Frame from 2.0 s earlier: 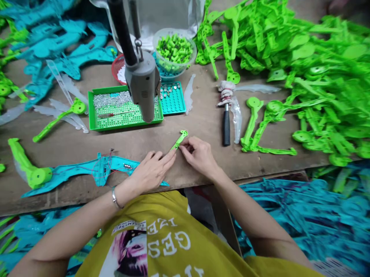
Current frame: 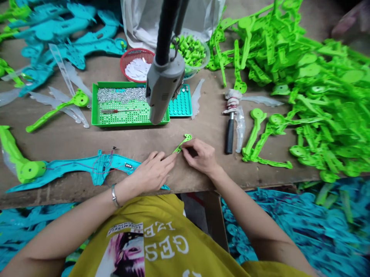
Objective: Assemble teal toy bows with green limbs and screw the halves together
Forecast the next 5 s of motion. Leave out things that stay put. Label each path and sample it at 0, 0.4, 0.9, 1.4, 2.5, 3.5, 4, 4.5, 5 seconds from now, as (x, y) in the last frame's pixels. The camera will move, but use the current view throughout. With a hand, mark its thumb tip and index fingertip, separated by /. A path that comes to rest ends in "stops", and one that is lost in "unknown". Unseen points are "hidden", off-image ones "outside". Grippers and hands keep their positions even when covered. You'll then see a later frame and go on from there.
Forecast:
green limb half with open channel: (179, 148) (179, 148) (172, 157) (174, 154) stops
left hand: (168, 173)/(175, 162) (168, 175)/(176, 161) (165, 183)/(157, 158) (160, 173)/(162, 171) (156, 173)/(158, 173) (154, 166)/(153, 171) (154, 167)/(153, 172) (149, 173)/(152, 167) (149, 172)/(152, 176)
right hand: (185, 148)/(183, 149) (184, 153)/(176, 152) (181, 164)/(174, 158) (171, 165)/(166, 167) (170, 168)/(164, 168) (168, 168)/(164, 168) (165, 179)/(161, 179) (159, 174)/(155, 170) (160, 172)/(159, 175)

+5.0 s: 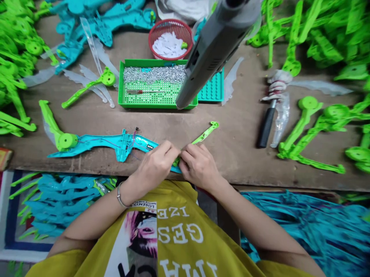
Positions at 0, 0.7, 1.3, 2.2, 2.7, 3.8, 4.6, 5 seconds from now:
translucent plastic blade insert: (231, 80) (231, 80) (231, 80) (231, 80) (231, 80) (255, 121) (199, 150) (202, 146)
left hand: (172, 155)/(174, 159) (159, 148)/(158, 153) (153, 148)/(154, 148) (152, 145)/(154, 145) (155, 145)/(158, 138) (152, 145)/(159, 139) (155, 140)/(160, 134) (185, 165)/(190, 142)
right hand: (181, 157)/(180, 159) (181, 158)/(174, 157) (175, 157)/(164, 151) (171, 158)/(159, 152) (176, 158)/(162, 153) (236, 137)/(238, 133) (186, 155)/(192, 149) (182, 153)/(189, 151)

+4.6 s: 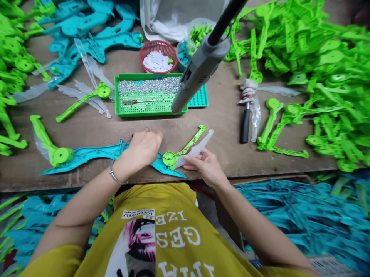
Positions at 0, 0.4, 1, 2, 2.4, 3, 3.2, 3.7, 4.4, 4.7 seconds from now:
green limb cover with round end: (237, 54) (237, 54) (237, 54) (254, 39) (282, 99) (253, 103) (281, 102) (240, 113) stops
green limb cover with round end: (253, 55) (253, 55) (253, 55) (253, 55) (253, 55) (253, 55) (253, 55) (254, 48) (213, 132) (197, 153)
left hand: (154, 146)/(158, 140) (184, 166)/(186, 144) (176, 161)/(189, 149) (176, 161)/(191, 148) (197, 161)/(193, 131) (187, 151)/(182, 125) (180, 155)/(184, 136) (177, 158)/(186, 144) (188, 161)/(194, 138) (181, 170)/(189, 161)
right hand: (184, 156)/(188, 151) (180, 155)/(186, 153) (198, 129)/(202, 136) (251, 63)/(247, 61) (322, 99)/(317, 93) (277, 111)/(279, 109) (282, 124)/(290, 130) (253, 65)/(257, 61) (200, 142)/(199, 138) (217, 134)/(219, 128)

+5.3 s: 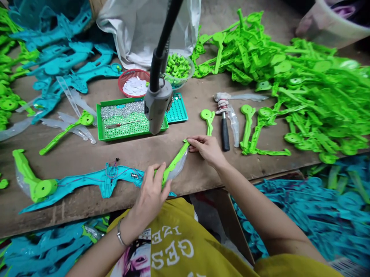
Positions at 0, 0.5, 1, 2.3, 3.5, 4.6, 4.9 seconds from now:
teal bow half with wiring and attached green limb: (108, 178) (108, 178) (108, 178) (102, 174) (94, 167) stops
translucent plastic blade insert: (177, 167) (177, 167) (177, 167) (174, 170) (159, 165) (156, 162) (156, 162)
green limb cover with round end: (174, 162) (177, 160) (179, 160) (172, 163) (152, 159) (142, 158) (142, 158)
gray electric screwdriver: (157, 105) (157, 105) (157, 105) (157, 105) (157, 105) (147, 101) (142, 100)
left hand: (167, 180)/(166, 164) (169, 180)/(169, 168) (169, 181)/(169, 170) (160, 189)/(155, 178) (136, 176)/(137, 166) (155, 186)/(139, 159) (156, 188)/(139, 159)
right hand: (185, 140)/(187, 141) (183, 141)/(185, 141) (188, 140)/(189, 143) (168, 163)/(171, 161) (163, 146)/(175, 132) (128, 110)/(135, 106) (124, 109)/(132, 106)

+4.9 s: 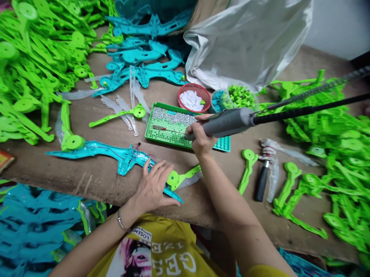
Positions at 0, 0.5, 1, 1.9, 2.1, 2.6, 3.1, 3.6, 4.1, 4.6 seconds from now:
gray electric screwdriver: (225, 123) (254, 197) (241, 163) (226, 126) (224, 125) (221, 123) (270, 172) (242, 182) (257, 138) (244, 131)
left hand: (182, 206)/(174, 168) (181, 206)/(174, 171) (178, 197)/(175, 173) (179, 187)/(175, 171) (175, 186)/(171, 171) (182, 187)/(180, 171) (183, 186)/(180, 173) stops
right hand: (194, 121)/(198, 120) (199, 182)/(205, 173) unknown

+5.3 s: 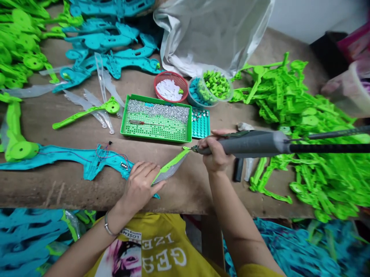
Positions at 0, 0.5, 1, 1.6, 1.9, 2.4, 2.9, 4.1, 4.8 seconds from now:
teal bow half with wiring and attached green limb: (94, 160) (94, 160) (94, 160) (127, 169) (142, 174) (138, 177) stops
translucent plastic blade insert: (170, 171) (170, 171) (170, 171) (193, 173) (210, 178) (207, 207) stops
green limb cover with round end: (169, 164) (169, 164) (169, 164) (189, 167) (205, 170) (203, 185) stops
gray electric screwdriver: (247, 144) (226, 134) (209, 139) (205, 137) stops
teal bow cover half: (114, 64) (114, 64) (114, 64) (114, 64) (114, 64) (114, 64) (112, 61) (87, 106) (101, 120)
left hand: (164, 179)/(163, 169) (165, 181)/(162, 170) (104, 183)/(104, 176) (124, 192)/(125, 185) (131, 190)/(137, 182) (69, 126)/(78, 122) (60, 78)/(55, 64) (65, 170)/(58, 162) (77, 115)/(69, 118)
right hand: (208, 138)/(214, 134) (194, 140)/(198, 134) (186, 141)/(205, 127) (166, 189)/(166, 170) (183, 188)/(183, 170) (178, 180)/(175, 175) (177, 182)/(174, 180) unknown

